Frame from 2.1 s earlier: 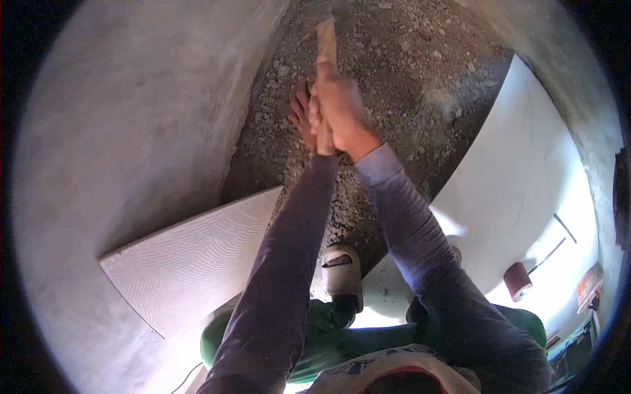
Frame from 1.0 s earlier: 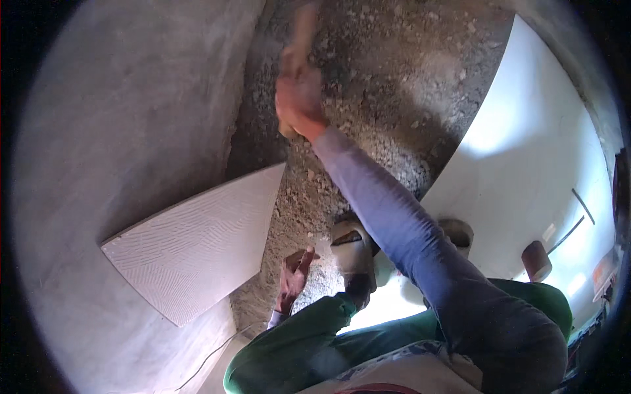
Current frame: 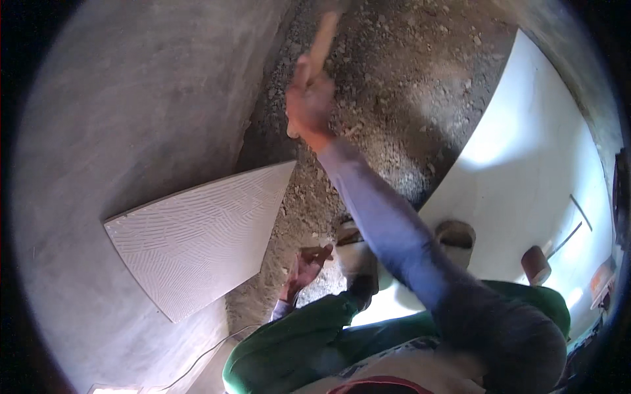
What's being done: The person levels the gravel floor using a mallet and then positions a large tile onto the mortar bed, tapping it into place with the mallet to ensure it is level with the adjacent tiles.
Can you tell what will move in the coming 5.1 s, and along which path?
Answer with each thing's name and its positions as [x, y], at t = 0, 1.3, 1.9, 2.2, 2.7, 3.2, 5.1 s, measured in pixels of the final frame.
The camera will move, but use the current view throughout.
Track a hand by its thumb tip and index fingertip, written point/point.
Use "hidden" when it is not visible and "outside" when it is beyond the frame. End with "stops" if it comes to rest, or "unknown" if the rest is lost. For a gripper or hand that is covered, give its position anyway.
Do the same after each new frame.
wooden-handled hammer: [317, 57] [287, 81] [304, 74] [380, 28] outside [400, 3] [488, 33]
left hand: [328, 248]/[333, 257] [336, 221]/[337, 226] [330, 192]/[332, 193] [342, 121]/[321, 98] [350, 115]/[334, 92] stops
right hand: [299, 52]/[298, 83] [287, 77]/[289, 101] [303, 91]/[320, 105] [392, 55]/[418, 50] [428, 12]/[445, 3] [422, 6]/outside [488, 60]/[511, 66]

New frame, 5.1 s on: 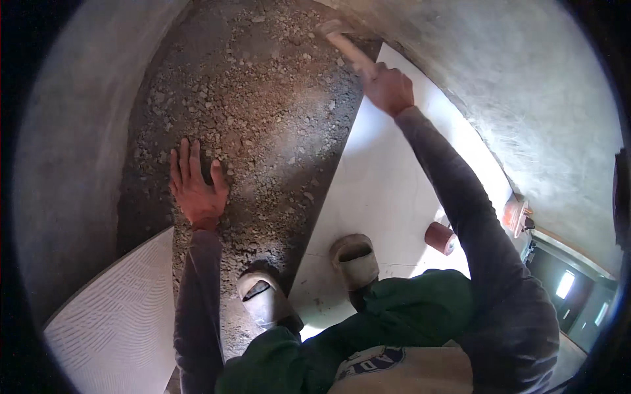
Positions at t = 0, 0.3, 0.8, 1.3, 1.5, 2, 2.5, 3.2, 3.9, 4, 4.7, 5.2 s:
wooden-handled hammer: [353, 53] [353, 63] [376, 58] [374, 48] [337, 68] [323, 33] [262, 27] [249, 9] [229, 44] outside [228, 17] [202, 94]
right hand: [352, 78]/[375, 79] [360, 82]/[381, 85] [379, 79]/[397, 84] [375, 76]/[386, 64] [359, 81]/[376, 72] [334, 48]/[357, 49] [285, 40]/[308, 31] [263, 27]/[280, 23] [242, 37]/[274, 27] [245, 27]/[279, 25] [245, 6]/[228, 34] [209, 86]/[210, 120]

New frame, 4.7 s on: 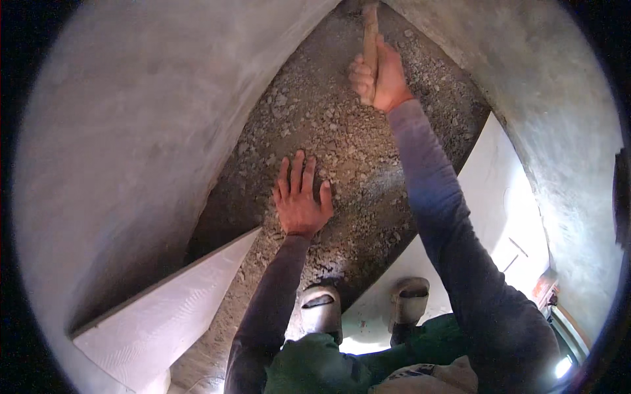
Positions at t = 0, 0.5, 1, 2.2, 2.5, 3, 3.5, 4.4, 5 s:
wooden-handled hammer: [370, 44] [333, 115] [291, 174] [256, 197] [258, 207] [257, 212] [266, 204] [303, 154] [275, 155]
left hand: [325, 183]/[312, 160] [318, 185]/[303, 165] [292, 246]/[276, 233] [287, 260]/[267, 247] [281, 257]/[263, 247] stops
right hand: [387, 39]/[368, 63] [341, 111]/[334, 144] [298, 169]/[297, 202] [254, 193]/[249, 223] [264, 198]/[254, 227] [260, 203]/[253, 238] [273, 200]/[261, 230] [308, 156]/[279, 185] [283, 156]/[263, 184]

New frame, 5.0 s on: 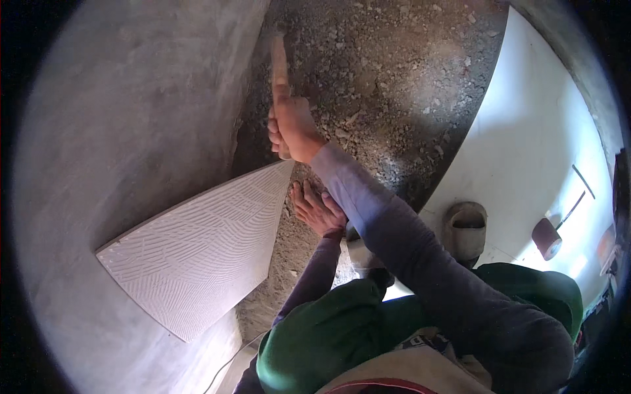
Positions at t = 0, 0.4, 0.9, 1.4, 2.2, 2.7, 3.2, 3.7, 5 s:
wooden-handled hammer: [281, 81] [288, 65] [285, 92] [283, 115] [290, 122] [293, 120] [288, 102] outside [394, 77]
right hand: [287, 79]/[279, 111] [284, 76]/[280, 103] [284, 96]/[276, 131] [294, 113]/[284, 146] [295, 119]/[286, 151] [291, 122]/[284, 155] [301, 106]/[308, 140] [387, 3]/outside unknown

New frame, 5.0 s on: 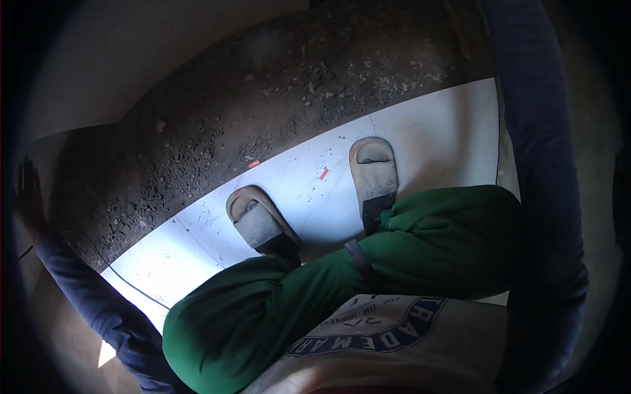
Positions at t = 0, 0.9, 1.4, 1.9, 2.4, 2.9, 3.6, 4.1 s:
large white tile with ridged back: [128, 49] [233, 99] [246, 130] [219, 104] [219, 96] [217, 90] [233, 99] [237, 92]
left hand: [25, 172]/[33, 157] [78, 216]/[83, 206] [142, 204]/[152, 219] [124, 187]/[139, 200] [122, 177]/[136, 192] [118, 170]/[134, 182] [129, 162]/[141, 172] [132, 155]/[146, 164]

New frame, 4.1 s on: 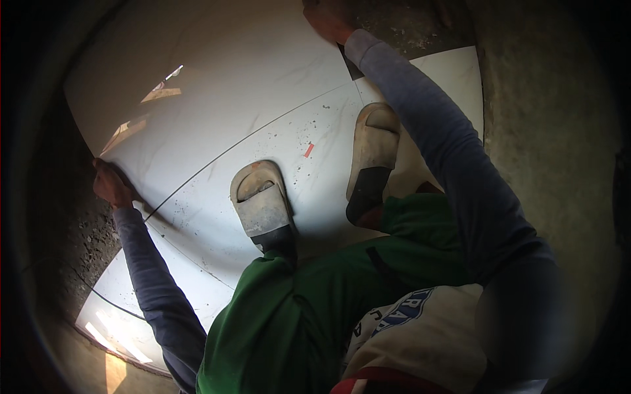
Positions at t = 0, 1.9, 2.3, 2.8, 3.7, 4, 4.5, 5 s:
large white tile with ridged back: [207, 79] [186, 56] [186, 57] [203, 82] [213, 111] [214, 110] [206, 77] [190, 61]
left hand: [98, 158]/[114, 167] [97, 162]/[115, 175] [98, 161]/[115, 176] [99, 159]/[117, 172] [94, 158]/[109, 174] [98, 162]/[116, 171] [96, 164]/[114, 177] [100, 165]/[114, 182]
right hand: outside/[319, 11] [311, 2]/[316, 14] [313, 0]/[316, 12] [311, 2]/[315, 11] [332, 1]/outside outside [313, 4]/[316, 9] [320, 4]/[324, 14]

